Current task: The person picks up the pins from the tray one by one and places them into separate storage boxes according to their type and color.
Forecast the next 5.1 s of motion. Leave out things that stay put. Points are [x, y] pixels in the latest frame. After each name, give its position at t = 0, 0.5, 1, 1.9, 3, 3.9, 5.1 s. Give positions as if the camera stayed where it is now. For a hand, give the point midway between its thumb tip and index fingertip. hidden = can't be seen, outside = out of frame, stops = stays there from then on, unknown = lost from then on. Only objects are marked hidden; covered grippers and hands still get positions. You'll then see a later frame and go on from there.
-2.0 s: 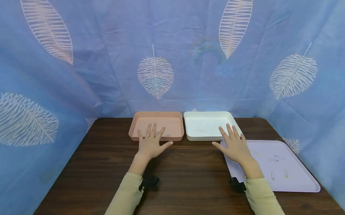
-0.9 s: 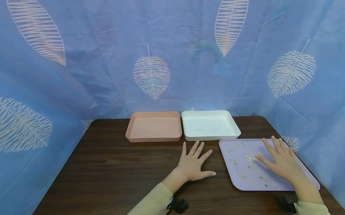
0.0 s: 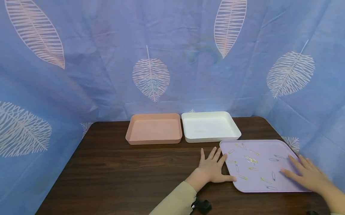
purple plastic tray: [267, 166] [266, 166] [258, 167] [231, 169] [198, 169] [184, 168] [183, 168]
left hand: [236, 165] [236, 167] [228, 168] unknown
right hand: [291, 161] [294, 165] [287, 169] [263, 177] [233, 180] [218, 179] [209, 159]

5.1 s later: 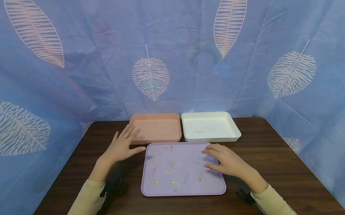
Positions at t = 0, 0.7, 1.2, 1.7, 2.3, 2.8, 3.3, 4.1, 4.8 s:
silver safety pin: [201, 159] [201, 159] [201, 159] [201, 159] [203, 159] [203, 158] [202, 159] [192, 151] [181, 134]
left hand: [146, 138] [143, 128] [142, 129] unknown
right hand: [208, 160] [206, 155] [209, 153] [209, 151] [207, 157] [208, 159] [209, 160] [201, 151] [188, 134]

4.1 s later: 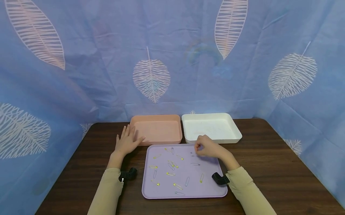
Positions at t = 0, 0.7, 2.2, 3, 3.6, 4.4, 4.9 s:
silver safety pin: [194, 153] [183, 136] [171, 125] [172, 129] stops
right hand: [202, 153] [189, 136] [178, 124] [176, 125] [178, 126] [189, 135] [197, 143]

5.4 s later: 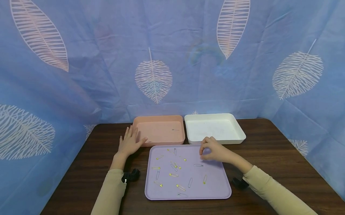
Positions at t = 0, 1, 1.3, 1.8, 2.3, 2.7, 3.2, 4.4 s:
silver safety pin: [198, 165] [198, 166] [199, 167] [200, 167] [199, 164] [195, 159] [187, 150] [169, 136]
right hand: [205, 158] [207, 167] [207, 167] [209, 166] [207, 161] [202, 155] [194, 148] [175, 134]

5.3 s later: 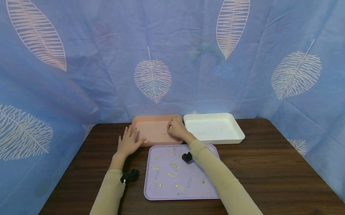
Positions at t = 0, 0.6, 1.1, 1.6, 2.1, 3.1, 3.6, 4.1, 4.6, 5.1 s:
right hand: [173, 131] [173, 130] [173, 131] [178, 135] [181, 141] [180, 155] [181, 156] [184, 154] [183, 151] [182, 150]

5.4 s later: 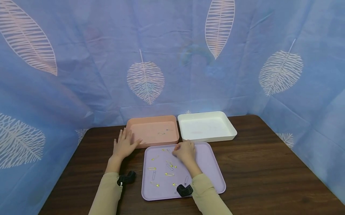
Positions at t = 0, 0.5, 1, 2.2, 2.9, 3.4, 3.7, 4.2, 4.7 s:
silver safety pin: [170, 152] [170, 152] [169, 153] [167, 141] [160, 130] [157, 128] stops
right hand: [178, 153] [178, 154] [179, 155] [173, 140] [166, 130] [166, 128] stops

